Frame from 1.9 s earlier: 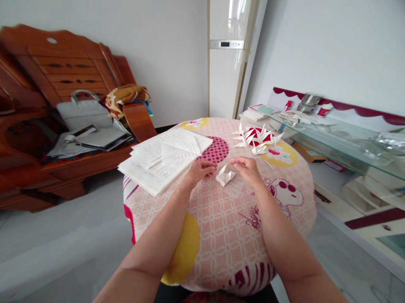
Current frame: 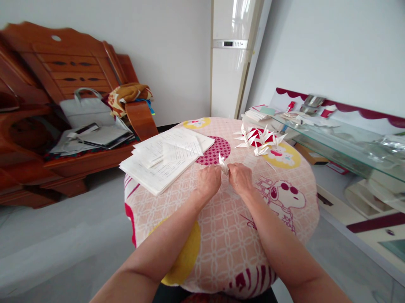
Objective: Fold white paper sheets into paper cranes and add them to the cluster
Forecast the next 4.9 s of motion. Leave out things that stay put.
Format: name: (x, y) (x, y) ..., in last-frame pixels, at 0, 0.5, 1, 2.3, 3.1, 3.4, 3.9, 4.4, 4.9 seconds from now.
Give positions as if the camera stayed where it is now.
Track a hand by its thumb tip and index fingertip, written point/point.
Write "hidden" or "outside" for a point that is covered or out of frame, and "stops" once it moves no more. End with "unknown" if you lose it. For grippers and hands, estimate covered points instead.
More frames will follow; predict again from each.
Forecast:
left hand: (216, 172)/(217, 174) (217, 169)/(221, 170) stops

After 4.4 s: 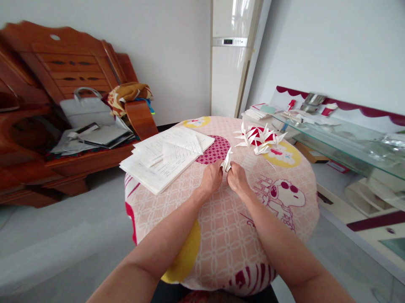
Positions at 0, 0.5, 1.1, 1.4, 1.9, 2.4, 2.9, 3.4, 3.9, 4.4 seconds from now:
left hand: (219, 168)/(225, 167) (217, 169)/(224, 168) (216, 169)/(223, 169) (216, 171)/(223, 171) stops

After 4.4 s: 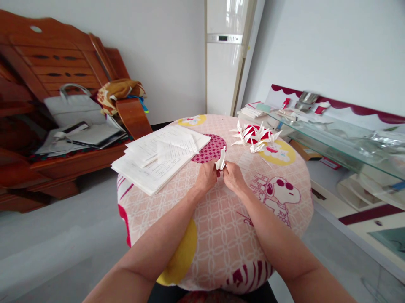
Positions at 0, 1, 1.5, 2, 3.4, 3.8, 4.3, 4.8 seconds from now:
white paper crane: (221, 161) (221, 165) (221, 168) (221, 174) (223, 180) (219, 169) (217, 167) (216, 167)
left hand: (215, 169)/(220, 173) (216, 172)/(219, 161) (216, 167)/(215, 171) (213, 168)/(209, 175) (217, 173)/(219, 177) (211, 162)/(214, 164) stops
right hand: (224, 167)/(218, 171) (230, 169)/(223, 161) (228, 173)/(221, 175) (227, 177)/(224, 180) (228, 178)/(224, 178) (234, 165)/(230, 167) (221, 171)/(221, 174) (222, 169)/(221, 173)

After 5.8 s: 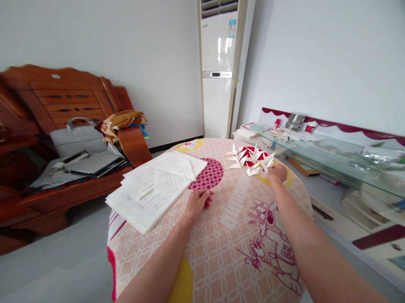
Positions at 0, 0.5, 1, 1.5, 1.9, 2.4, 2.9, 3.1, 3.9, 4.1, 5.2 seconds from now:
triangular folded white paper sheet: (167, 181) (167, 181) (167, 181) (167, 181) (166, 180) (190, 173) (204, 179) (208, 181) (222, 186) (223, 189) (223, 192)
left hand: (212, 190)/(213, 195) (212, 191)/(214, 195) (211, 193)/(214, 196) (202, 188)/(205, 187) (192, 183)/(193, 179) (196, 180)/(197, 183) (212, 188)/(209, 194) (213, 194)/(213, 195) (215, 198)/(216, 196) (217, 203)/(216, 205) (207, 193)/(209, 190)
right hand: (271, 169)/(269, 168) (270, 176)/(266, 179) (245, 185)/(244, 190) (227, 184)/(227, 189) (226, 184)/(227, 191) (225, 186)/(226, 192) (222, 191)/(219, 189) (225, 192)/(222, 194) (239, 186)/(237, 183) (243, 179)/(239, 179) (237, 195)/(232, 186)

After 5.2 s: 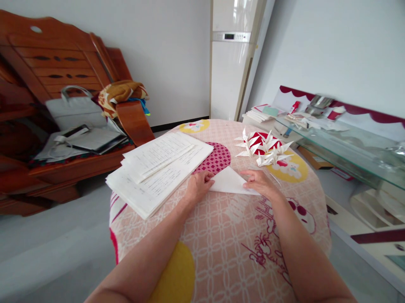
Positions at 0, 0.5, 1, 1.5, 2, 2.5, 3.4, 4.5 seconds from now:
left hand: (212, 181)/(214, 177) (211, 180)/(212, 177) (211, 180)/(212, 176) (211, 179)/(212, 176) (211, 179)/(211, 176) (215, 179)/(224, 178) (225, 186)/(230, 179) (231, 189)/(229, 176)
right hand: (244, 186)/(239, 176) (243, 184)/(239, 179) (243, 183)/(239, 179) (243, 183)/(239, 178) (243, 183)/(240, 177) (243, 183)/(239, 177) (237, 182)/(234, 184) (265, 193)/(263, 194)

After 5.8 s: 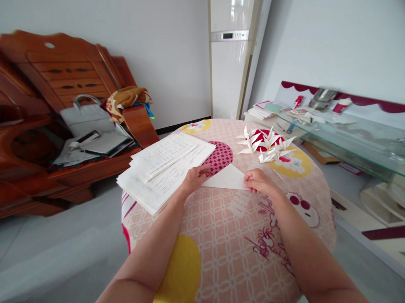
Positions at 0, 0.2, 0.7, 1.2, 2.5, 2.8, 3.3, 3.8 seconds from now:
triangular folded white paper sheet: (229, 178) (232, 178) (233, 179) (235, 184) (238, 176) (239, 185) (235, 188) (234, 184)
left hand: (207, 176)/(213, 168) (217, 181)/(219, 171) (220, 187)/(221, 170) (218, 179)/(223, 175) (218, 177)/(224, 173) (214, 181)/(222, 182) (218, 185)/(226, 186) (217, 188)/(221, 190)
right hand: (246, 184)/(246, 184) (249, 174)/(249, 175) (248, 174)/(248, 175) (243, 177)/(244, 181) (248, 171)/(242, 172) (254, 181)/(246, 184) (254, 183)/(245, 188) (252, 187)/(246, 190)

